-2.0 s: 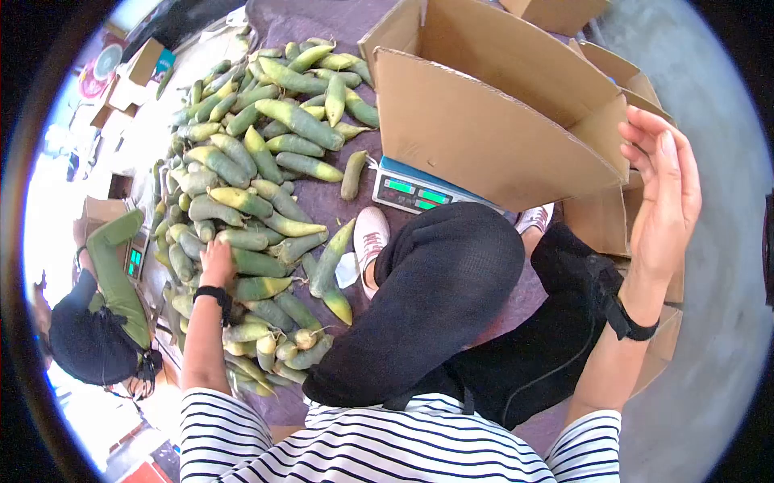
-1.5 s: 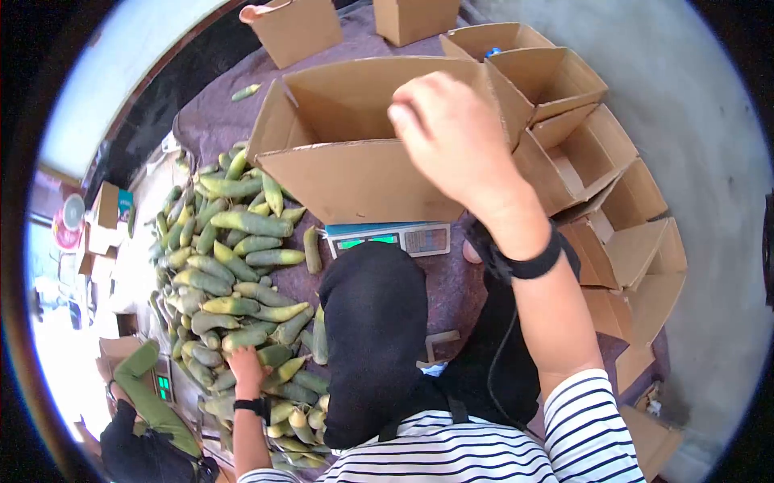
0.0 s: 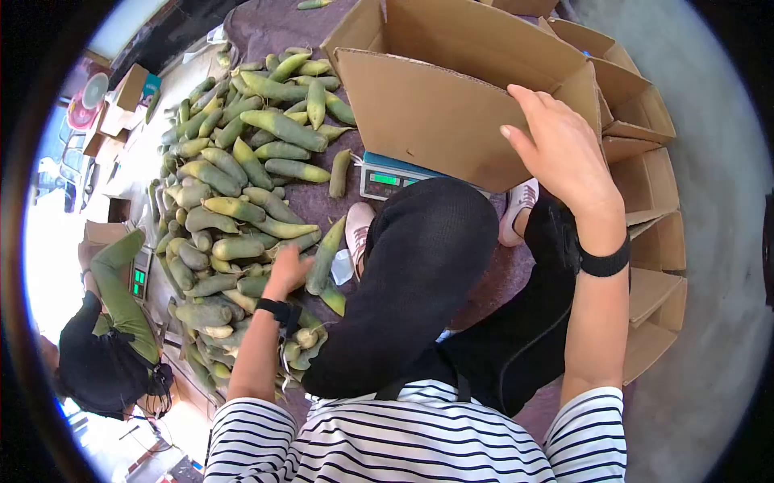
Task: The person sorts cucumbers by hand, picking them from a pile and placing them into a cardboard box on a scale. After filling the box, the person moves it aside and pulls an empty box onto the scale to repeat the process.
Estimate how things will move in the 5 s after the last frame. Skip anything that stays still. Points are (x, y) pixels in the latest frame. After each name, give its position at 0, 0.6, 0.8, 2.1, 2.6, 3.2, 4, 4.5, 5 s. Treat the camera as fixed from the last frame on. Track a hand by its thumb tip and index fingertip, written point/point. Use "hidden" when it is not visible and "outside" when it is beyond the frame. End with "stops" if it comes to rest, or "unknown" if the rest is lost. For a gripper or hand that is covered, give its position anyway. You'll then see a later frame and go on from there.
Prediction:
long tapered green cucumber: (325, 256) (327, 245) (305, 209) hidden hidden hidden hidden hidden hidden
dark green cucumber with yellow tip: (255, 286) (255, 286) (255, 286) (255, 286) (274, 285) (296, 283) (459, 55) hidden hidden
left hand: (313, 260)/(298, 247) (315, 254)/(319, 260) (291, 241)/(297, 239) (320, 282)/(310, 269) (257, 287)/(256, 278) (285, 293)/(274, 284) (402, 28)/(400, 15) (331, 245)/(334, 227) (313, 272)/(315, 260)
right hand: (514, 126)/(521, 90) (512, 124)/(522, 92) (514, 126)/(526, 102) (518, 129)/(523, 96) (516, 125)/(520, 92) (535, 119)/(545, 94) (534, 135)/(529, 123) (518, 131)/(527, 120) (497, 123)/(506, 115)

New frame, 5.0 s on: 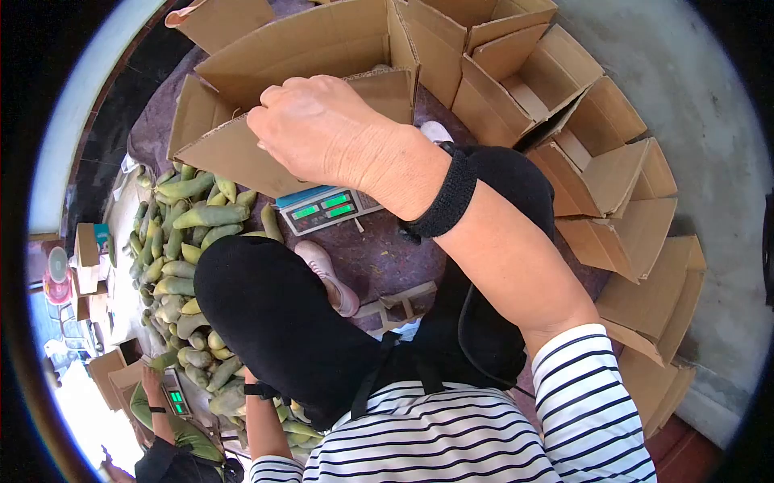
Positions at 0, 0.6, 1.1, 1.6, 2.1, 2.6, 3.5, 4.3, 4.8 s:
left hand: (279, 324)/(277, 313) (295, 336)/(294, 325) (266, 322)/(267, 308) (236, 292)/(215, 254) (231, 301)/(205, 266) (210, 218)/(209, 163) (180, 122)/(181, 116) (181, 126)/(179, 136) (187, 126)/(182, 143)
right hand: (269, 140)/(277, 125) (285, 135)/(291, 121) (288, 133)/(295, 121) (434, 159)/(428, 79) (580, 310)/(584, 305) (577, 274)/(582, 262) (542, 193)/(544, 182) (277, 283)/(255, 261) outside/(372, 22)

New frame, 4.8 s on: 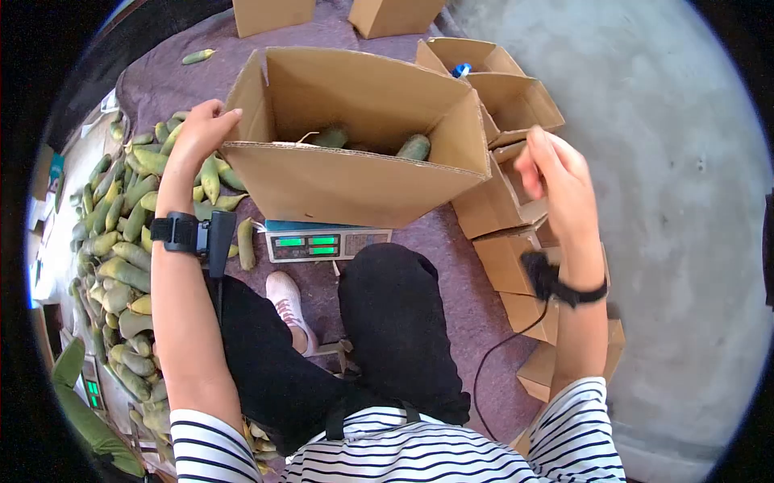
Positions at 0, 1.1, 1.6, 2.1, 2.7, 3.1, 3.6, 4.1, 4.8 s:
large open cardboard box: (353, 142) (444, 196) (547, 416) (507, 459) stops
open cardboard box with upright flaps: (535, 312) (535, 312) (535, 312) (535, 312) (583, 336) (543, 354) (512, 325) (364, 157) (290, 211)
left hand: (237, 110)/(220, 125) (316, 122)/(301, 118) (522, 388)/(518, 383) (499, 272)/(492, 269) (388, 222)/(382, 219) (390, 215)/(379, 214) (339, 169)/(334, 161) (215, 125)/(216, 109) (336, 151)/(309, 131)
right hand: (531, 133)/(519, 162) (528, 240)/(524, 249) (526, 454)/(528, 457) (566, 443)/(567, 444) (537, 352)/(537, 351) (497, 363)/(502, 339) (493, 352)/(500, 346) (376, 211)/(386, 201) (405, 347)/(389, 290)

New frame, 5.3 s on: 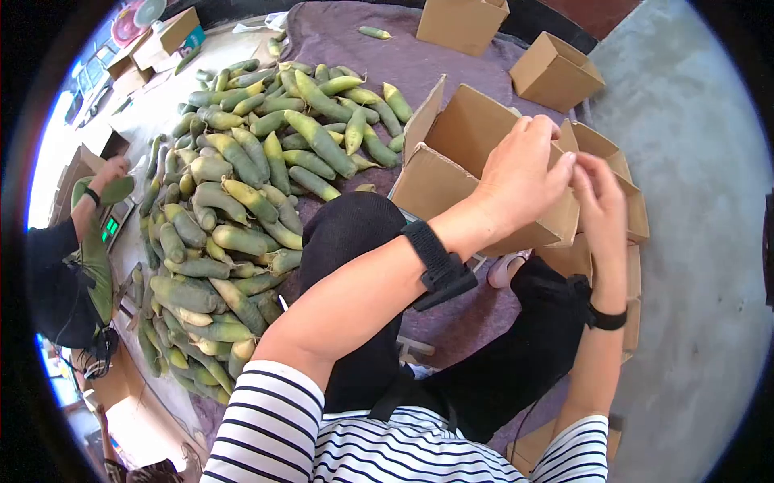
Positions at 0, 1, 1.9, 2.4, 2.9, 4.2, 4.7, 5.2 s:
thick pale green cucumber: (242, 239) (241, 239) (390, 149) (490, 166) hidden (506, 201) (506, 201) hidden
green cucumber with yellow end: hidden (357, 295) (357, 295) (357, 295) (357, 295) (314, 198) (485, 160) (482, 202)
left hand: (567, 158)/(550, 136) (253, 243)/(254, 252) (384, 190)/(367, 167) (488, 180)/(478, 157) (405, 211)/(403, 199) (323, 207)/(293, 180) (509, 183)/(515, 151) (482, 216)/(487, 192)
right hand: (577, 169)/(576, 156) (521, 215)/(525, 209) (521, 219)/(527, 216) (522, 222)/(523, 220) (518, 223)/(525, 221) (518, 219)/(524, 219) (524, 223)/(520, 221) (518, 230)/(522, 226)

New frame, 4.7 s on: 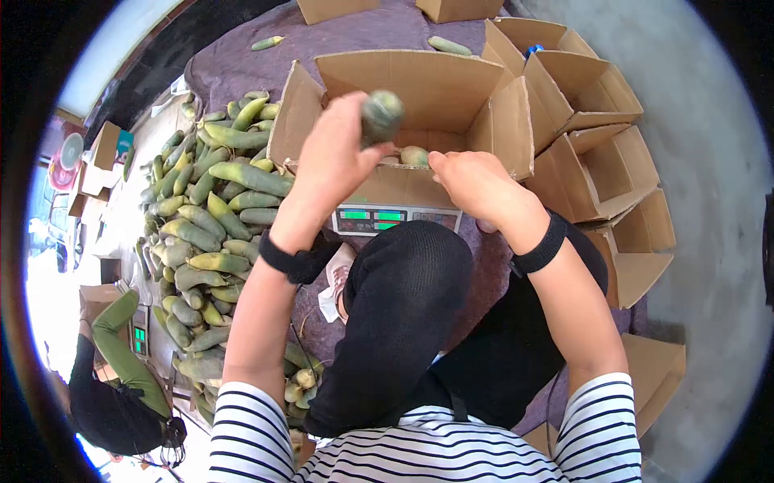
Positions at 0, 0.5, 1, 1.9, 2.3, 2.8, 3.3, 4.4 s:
green cucumber with yellow end: (381, 117) (417, 158) (417, 158) (417, 158) (417, 158) hidden hidden hidden
pair of yellow and grey-green cucumbers: (210, 270) (210, 270) (210, 270) (233, 216) (317, 86) (387, 148) hidden hidden
grey-green cucumber: hidden hidden hidden hidden hidden (300, 246) (300, 246) (235, 148)
left hand: (387, 140)/(371, 99) (376, 195)/(367, 165) (240, 255)/(226, 258) (255, 225)/(230, 211) (352, 134)/(333, 96) (269, 251)/(265, 247) (316, 275)/(310, 258) (233, 179)/(191, 157)

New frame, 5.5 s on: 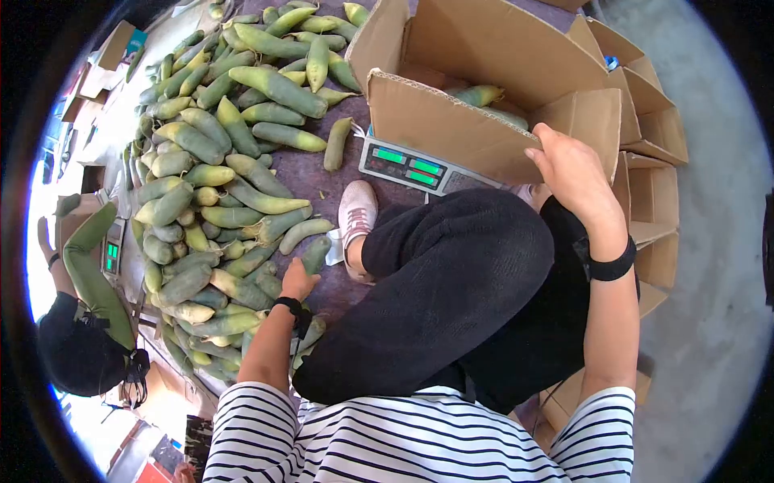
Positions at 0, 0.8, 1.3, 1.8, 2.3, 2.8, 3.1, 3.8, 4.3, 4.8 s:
green cucumber with yellowish tip: (312, 258) outside (457, 74) stops
thick bright green cucumber: (231, 216) (231, 216) (231, 216) (213, 207) (197, 200) (224, 108) (511, 76) (502, 99) stops
left hand: (317, 277)/(299, 262) (460, 53)/outside (376, 218)/(373, 190) (254, 211)/(240, 190) (200, 214)/(192, 190) (121, 194)/(123, 135) (479, 49)/(457, 16) (361, 271)/(353, 255) (351, 267)/(343, 255) (320, 256)/(309, 237)

